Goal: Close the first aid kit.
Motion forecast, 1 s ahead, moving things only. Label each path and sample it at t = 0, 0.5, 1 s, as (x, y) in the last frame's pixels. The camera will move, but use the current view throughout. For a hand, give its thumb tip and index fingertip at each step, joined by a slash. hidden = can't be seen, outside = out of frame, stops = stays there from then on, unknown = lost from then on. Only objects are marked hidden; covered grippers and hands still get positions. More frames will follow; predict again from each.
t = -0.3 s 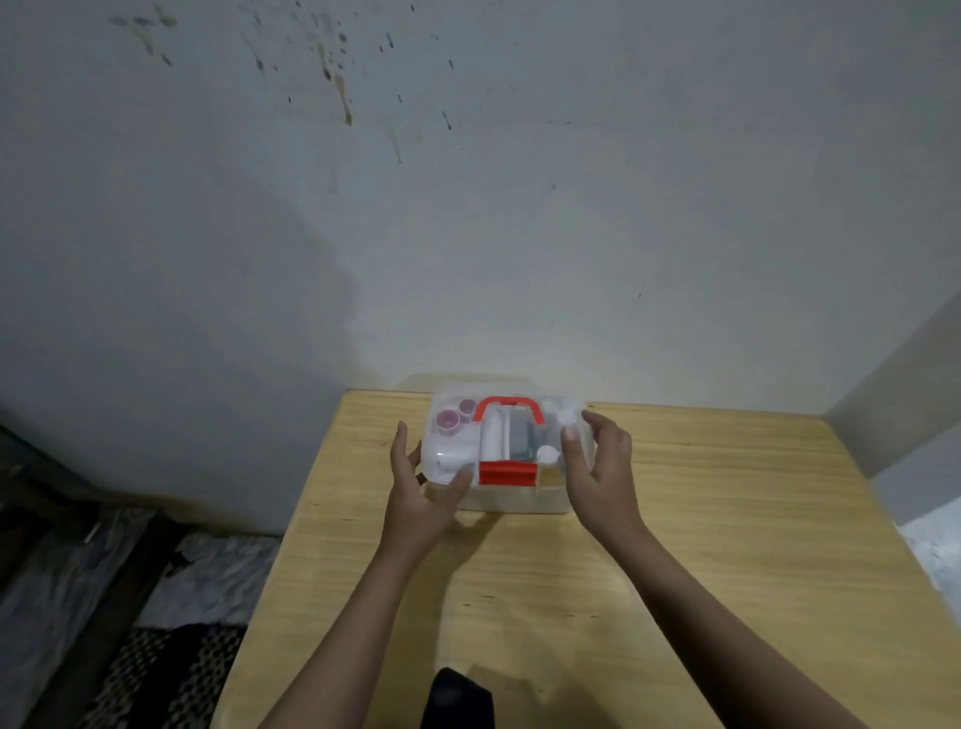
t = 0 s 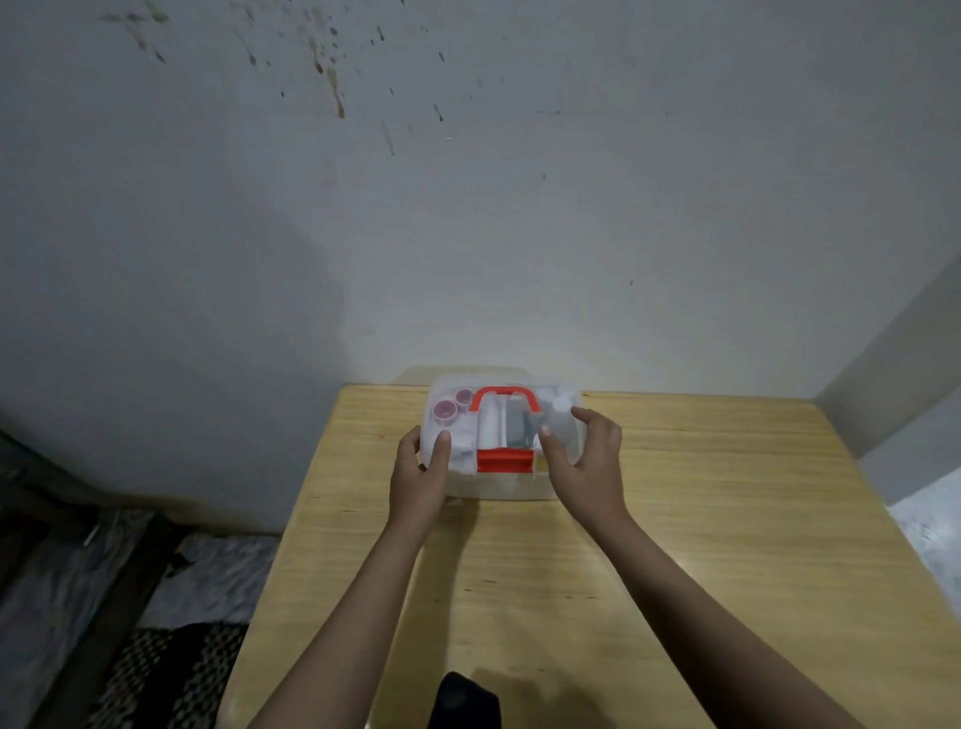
clear first aid kit with red handle and latch: (502, 434) (502, 436) (509, 414)
left hand: (445, 433)/(429, 424) (446, 434)/(431, 425) (456, 409)/(452, 402)
right hand: (543, 428)/(574, 408) (503, 478)/(546, 413) (515, 450)/(549, 400)

